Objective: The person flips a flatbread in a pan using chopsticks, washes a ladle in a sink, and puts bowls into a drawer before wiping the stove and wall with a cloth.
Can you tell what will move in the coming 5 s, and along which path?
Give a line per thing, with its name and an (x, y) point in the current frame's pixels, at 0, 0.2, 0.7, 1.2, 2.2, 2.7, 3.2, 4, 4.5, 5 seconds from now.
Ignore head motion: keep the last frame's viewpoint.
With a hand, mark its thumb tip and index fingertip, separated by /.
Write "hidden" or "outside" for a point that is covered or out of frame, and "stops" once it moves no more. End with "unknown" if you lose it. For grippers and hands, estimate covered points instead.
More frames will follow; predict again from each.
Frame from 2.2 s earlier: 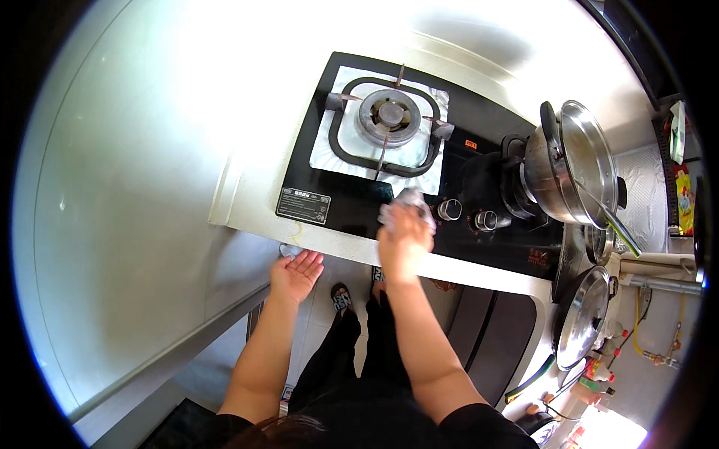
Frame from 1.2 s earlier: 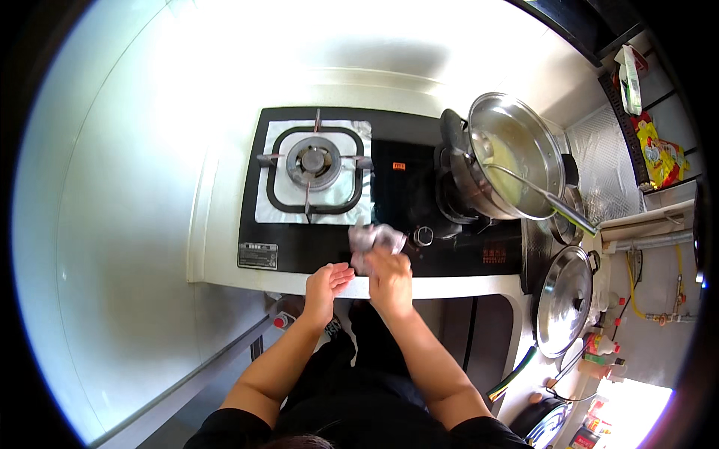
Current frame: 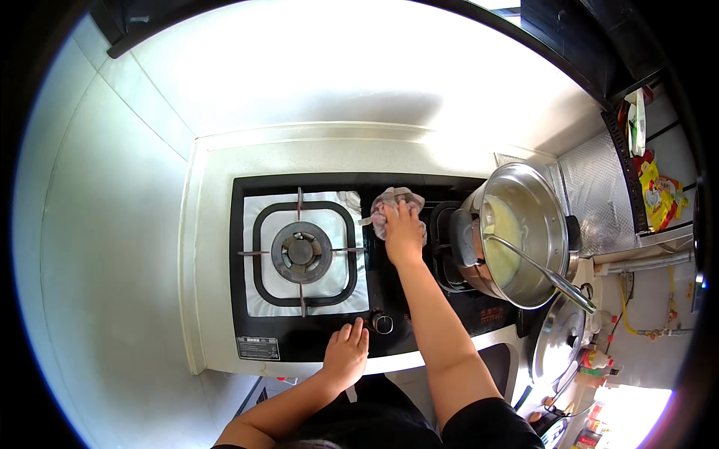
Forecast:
pink-grey cleaning cloth: (397, 209) (432, 181) (401, 237) (402, 278) (396, 257) (437, 297) (421, 338) (406, 330) (423, 306) (395, 271)
right hand: (387, 221)/(388, 206) (421, 181)/(425, 172) (398, 251)/(396, 233) (396, 293)/(396, 280) (389, 266)/(393, 257) (442, 302)/(447, 299) (415, 345)/(425, 328) (395, 340)/(400, 324) (425, 306)/(424, 293) (394, 286)/(384, 266)

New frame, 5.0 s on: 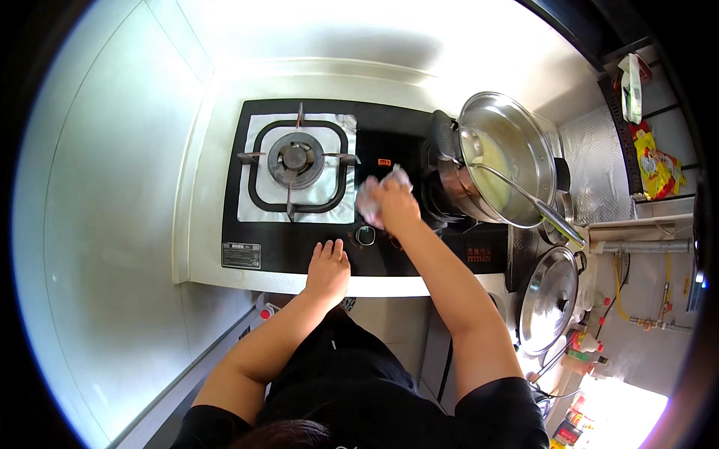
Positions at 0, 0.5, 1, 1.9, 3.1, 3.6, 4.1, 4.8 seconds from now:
pink-grey cleaning cloth: (382, 194) (375, 195) (400, 208) (426, 216) (394, 197) (381, 204) (364, 201) (363, 201)
right hand: (380, 210)/(372, 189) (365, 200)/(365, 184) (416, 213)/(410, 203) (424, 227)/(424, 208) (394, 223)/(384, 194) (380, 216)/(376, 194) (349, 229)/(364, 189) (362, 219)/(369, 183)

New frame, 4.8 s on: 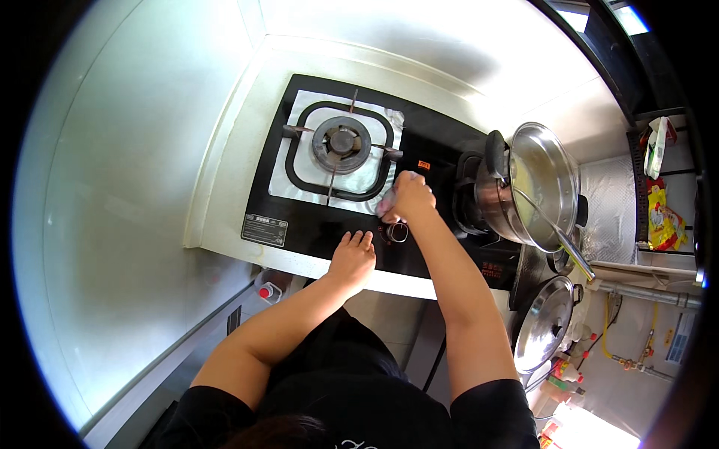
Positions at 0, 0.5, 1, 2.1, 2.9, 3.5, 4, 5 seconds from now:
pink-grey cleaning cloth: (395, 199) (368, 235) (368, 255) (401, 249) (426, 126) (340, 90) (277, 129) (245, 195)
left hand: (369, 255)/(368, 245) (339, 267)/(338, 259) (344, 272)/(343, 266) (363, 265)/(361, 259) (352, 270)/(355, 257) (330, 257)/(330, 243) (279, 193)/(273, 181) (242, 211)/(233, 199)
right hand: (391, 216)/(404, 183) (373, 249)/(368, 226) (365, 275)/(370, 246) (400, 261)/(408, 237) (423, 136)/(432, 125) (340, 94)/(341, 78) (269, 132)/(266, 123) (242, 190)/(234, 178)

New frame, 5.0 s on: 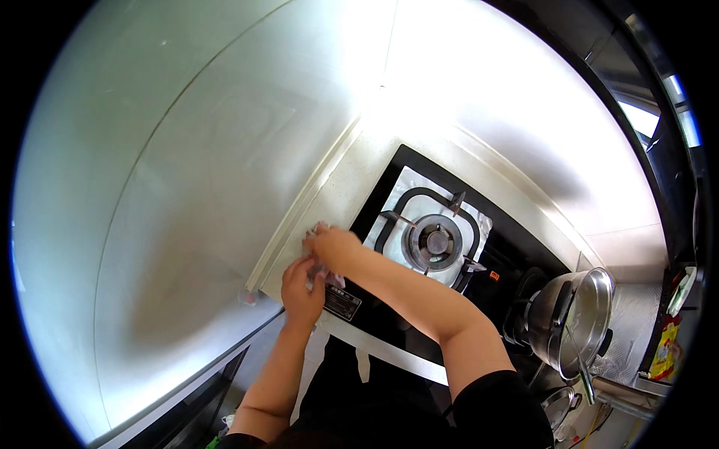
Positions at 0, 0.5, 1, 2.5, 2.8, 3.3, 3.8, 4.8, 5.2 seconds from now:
pink-grey cleaning cloth: (322, 254) (365, 181) (455, 182) (525, 235) (508, 247) (493, 263) (486, 294) (492, 275) (489, 267)
left hand: (320, 274)/(314, 259) (349, 216)/(344, 198) (398, 165)/(404, 152) (498, 239)/(509, 226) (490, 249)/(506, 236) (482, 263)/(483, 253) (473, 313)/(471, 303) (462, 329)/(470, 313) (461, 327)/(467, 312)
right hand: (321, 248)/(315, 231) (360, 177)/(363, 173) (465, 187)/(460, 173) (519, 237)/(530, 232) (499, 251)/(508, 237) (491, 262)/(492, 251) (469, 310)/(477, 291) (471, 286)/(486, 269) (478, 268)/(492, 257)

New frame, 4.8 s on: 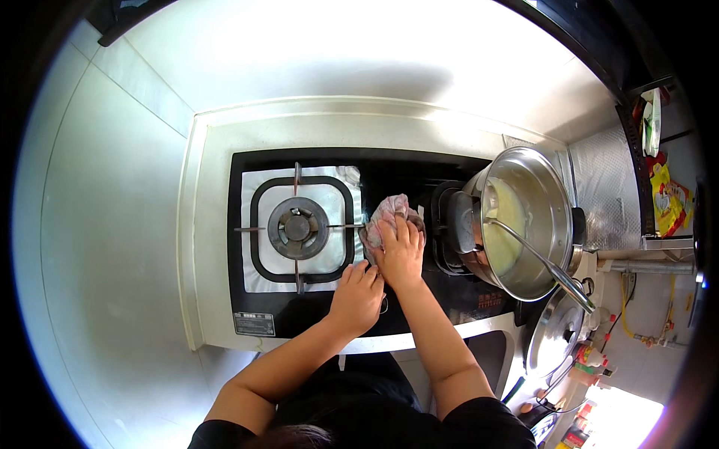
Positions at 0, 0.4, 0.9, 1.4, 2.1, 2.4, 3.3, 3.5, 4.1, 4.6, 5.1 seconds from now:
pink-grey cleaning cloth: (393, 219) (389, 212) (391, 217) (391, 207) (396, 260) (391, 242) (398, 248) (399, 249) (384, 223) (380, 190) (390, 234)
left hand: (382, 294)/(381, 274) (380, 294)/(376, 275) (373, 283)/(371, 265) (359, 266)/(349, 267) (355, 262)/(345, 264) (355, 264)/(346, 262) (351, 265)/(342, 266) (345, 267)/(337, 270) (339, 267)/(331, 271) (344, 266)/(335, 270) (345, 263)/(336, 266)
right hand: (379, 241)/(382, 217) (377, 219)/(385, 200) (373, 225)/(388, 212) (372, 211)/(387, 194) (379, 271)/(381, 254) (377, 254)/(371, 243) (389, 260)/(383, 251) (391, 264)/(382, 253) (370, 234)/(361, 221) (361, 185)/(357, 175) (377, 251)/(364, 241)

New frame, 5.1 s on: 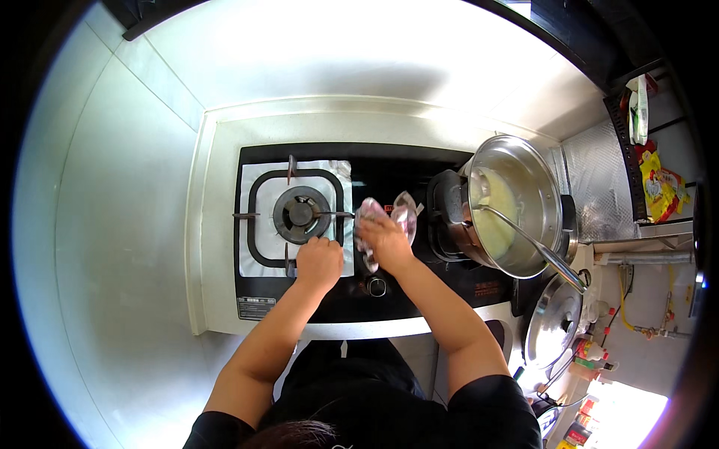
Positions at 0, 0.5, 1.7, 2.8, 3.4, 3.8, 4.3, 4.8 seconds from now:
pink-grey cleaning cloth: (384, 223) (381, 212) (369, 240) (374, 177) (377, 244) (375, 220) (375, 212) (370, 222)
right hand: (373, 240)/(359, 230) (379, 212)/(376, 192) (368, 249)/(362, 245) (359, 182)/(352, 169) (369, 259)/(358, 247) (362, 233)/(356, 219) (362, 221)/(356, 209) (370, 236)/(361, 227)

